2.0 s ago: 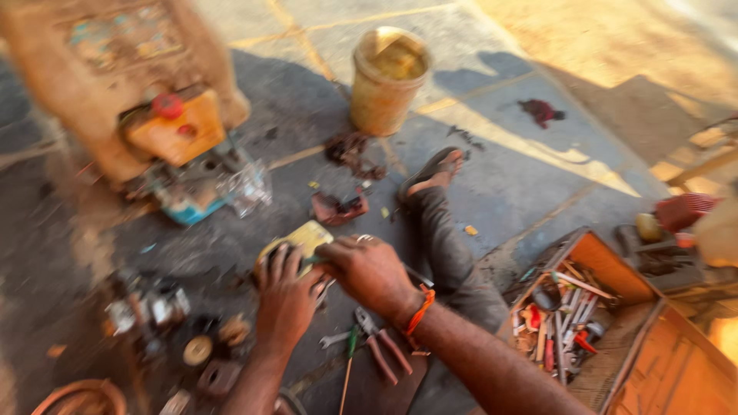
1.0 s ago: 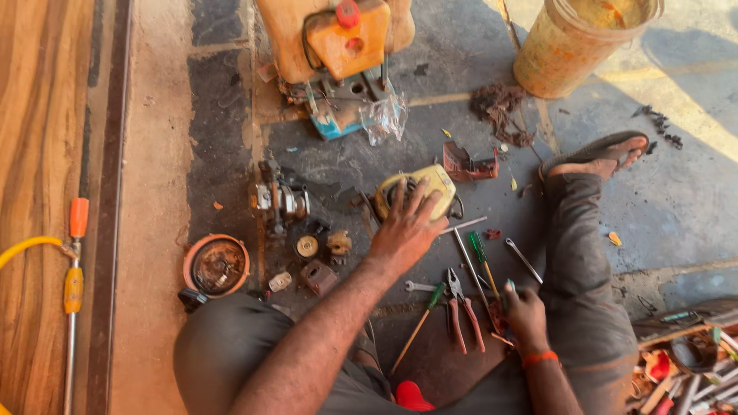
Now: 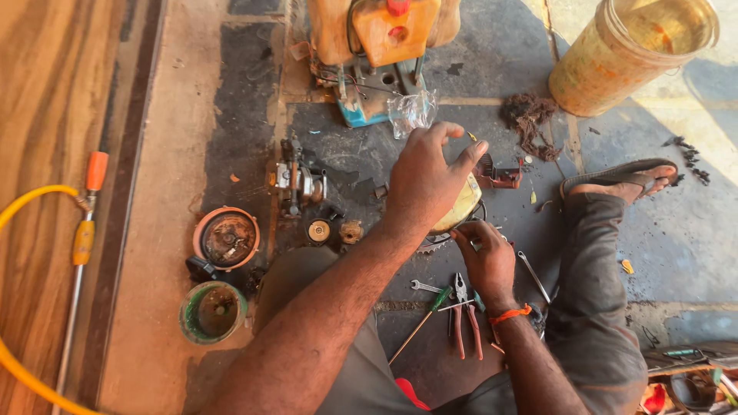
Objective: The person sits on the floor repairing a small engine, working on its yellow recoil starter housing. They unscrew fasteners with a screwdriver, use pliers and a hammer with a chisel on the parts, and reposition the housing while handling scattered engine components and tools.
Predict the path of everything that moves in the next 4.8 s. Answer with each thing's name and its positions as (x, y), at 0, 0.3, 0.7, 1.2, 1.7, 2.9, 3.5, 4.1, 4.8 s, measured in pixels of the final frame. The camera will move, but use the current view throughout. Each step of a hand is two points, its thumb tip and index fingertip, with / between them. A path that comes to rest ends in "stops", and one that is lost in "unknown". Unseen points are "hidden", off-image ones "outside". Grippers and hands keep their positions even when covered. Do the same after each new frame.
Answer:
engine with yellow starter housing: (454, 205) (415, 202) (412, 203) (410, 202) (410, 201) (441, 194) stops
left hand: (484, 149)/(458, 134) (504, 169)/(476, 152) (507, 172)/(478, 157) (506, 171)/(476, 156) (504, 173)/(474, 158) (501, 170)/(473, 155) (499, 172)/(474, 155) (503, 173)/(476, 157) (507, 175)/(478, 158)

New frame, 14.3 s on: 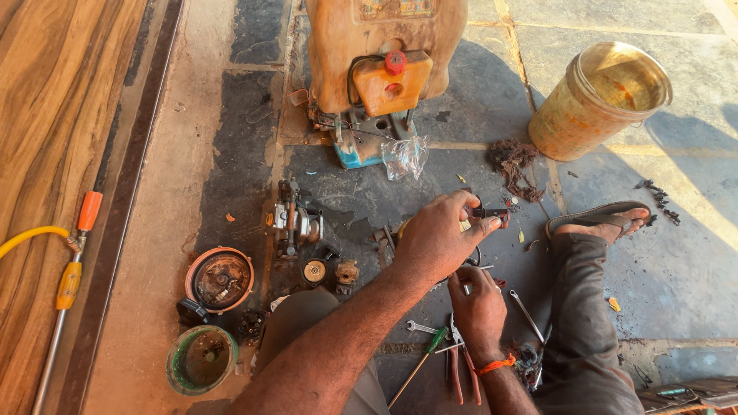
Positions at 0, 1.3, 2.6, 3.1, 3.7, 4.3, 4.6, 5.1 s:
engine with yellow starter housing: (442, 240) (441, 241) (416, 237) (416, 237) (415, 243) (427, 267) (429, 265) (438, 275)
short green-handled screwdriver: (466, 286) hidden (492, 310) stops
left hand: (501, 225)/(473, 206) (496, 226)/(470, 207) (284, 404)/(271, 413) (337, 202)/(329, 191) (424, 278)/(384, 212) (429, 255)/(389, 248) (435, 241)/(399, 257) (442, 272)/(425, 276)
right hand: (451, 275)/(457, 275) (469, 282)/(469, 280) (432, 303)/(427, 306) (432, 307)/(427, 308) (462, 277)/(414, 278) (471, 294)/(458, 298) (452, 286)/(441, 287) (476, 284)/(465, 283)

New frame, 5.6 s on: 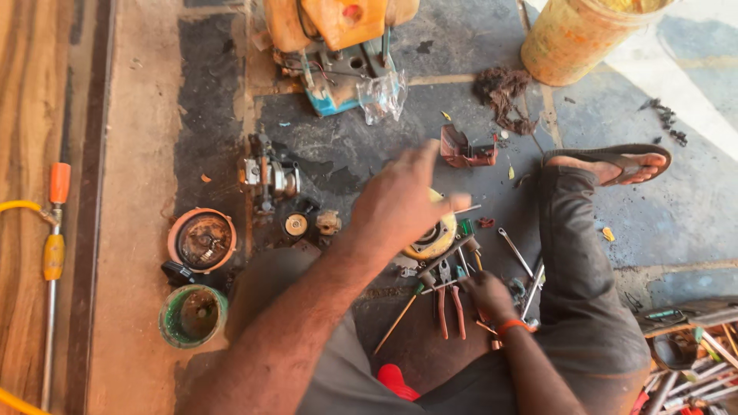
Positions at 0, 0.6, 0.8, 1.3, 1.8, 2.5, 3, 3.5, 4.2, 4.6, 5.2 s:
red-handled pliers: (449, 299) (449, 294) (455, 304) (474, 305) (519, 286) (468, 316) (497, 305) (736, 344) (682, 269) (677, 273) (701, 283)
long green-handled screwdriver: (400, 316) (400, 316) (400, 316) (400, 316) (400, 316) (400, 316) (448, 290) (639, 273) (570, 239) (567, 236) (578, 241)
left hand: (459, 207)/(423, 146) (423, 277)/(436, 191) (446, 262)/(433, 186) (452, 239)/(430, 177) (434, 218)/(406, 165) (451, 218)/(420, 166) (494, 211)/(466, 165) (701, 317)/(684, 258) (640, 252)/(628, 240) (636, 247)/(624, 237) (651, 254)/(641, 244)
right hand: (451, 267)/(466, 270) (432, 289)/(455, 281) (441, 293)/(451, 302) (458, 299)/(463, 300) (502, 258)/(506, 267) (424, 274)/(436, 286) (477, 266)/(489, 269) (737, 299)/(721, 312) (648, 258)/(653, 240) (631, 263)/(640, 243) (652, 268)/(664, 249)

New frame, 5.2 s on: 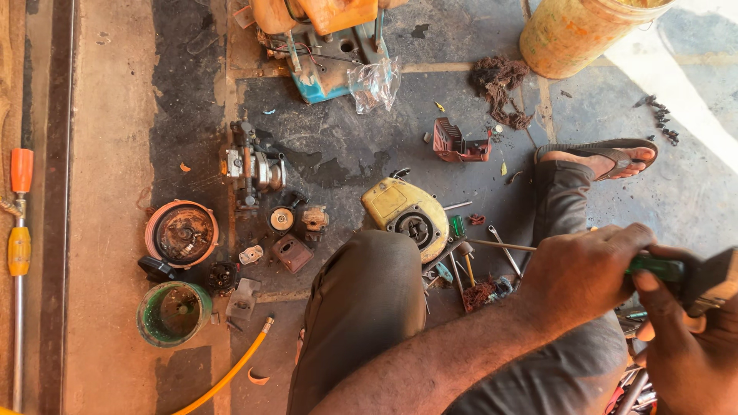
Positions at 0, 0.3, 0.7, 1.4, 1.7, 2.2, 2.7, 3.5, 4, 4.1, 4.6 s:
red-handled pliers: (696, 302) (691, 296) (677, 288) (673, 288) (670, 290) (632, 358) (629, 343) (644, 322) (664, 318) (674, 316) (656, 314)
long green-handled screwdriver: (574, 254) (567, 252) (561, 248) (560, 248) (561, 250) (555, 240) (550, 238) (551, 249) (549, 252) (551, 256) (547, 246)
left hand: (644, 261)/(634, 251) (639, 260)/(628, 248) (631, 253)/(621, 242) (630, 253)/(619, 242) (631, 251)/(610, 245) (625, 219)/(598, 218) (625, 221)/(590, 224) (623, 252)/(604, 239) (632, 254)/(596, 253) (634, 256)/(601, 255) (610, 253)/(597, 233)
right hand: (643, 276)/(656, 257) (640, 274)/(652, 258) (628, 265)/(642, 248) (627, 262)/(641, 243) (625, 278)/(637, 257) (646, 364)/(602, 332) (618, 347)/(599, 338) (615, 340)/(619, 334) (633, 341)/(623, 321) (639, 340)/(632, 317) (627, 335)/(622, 319)

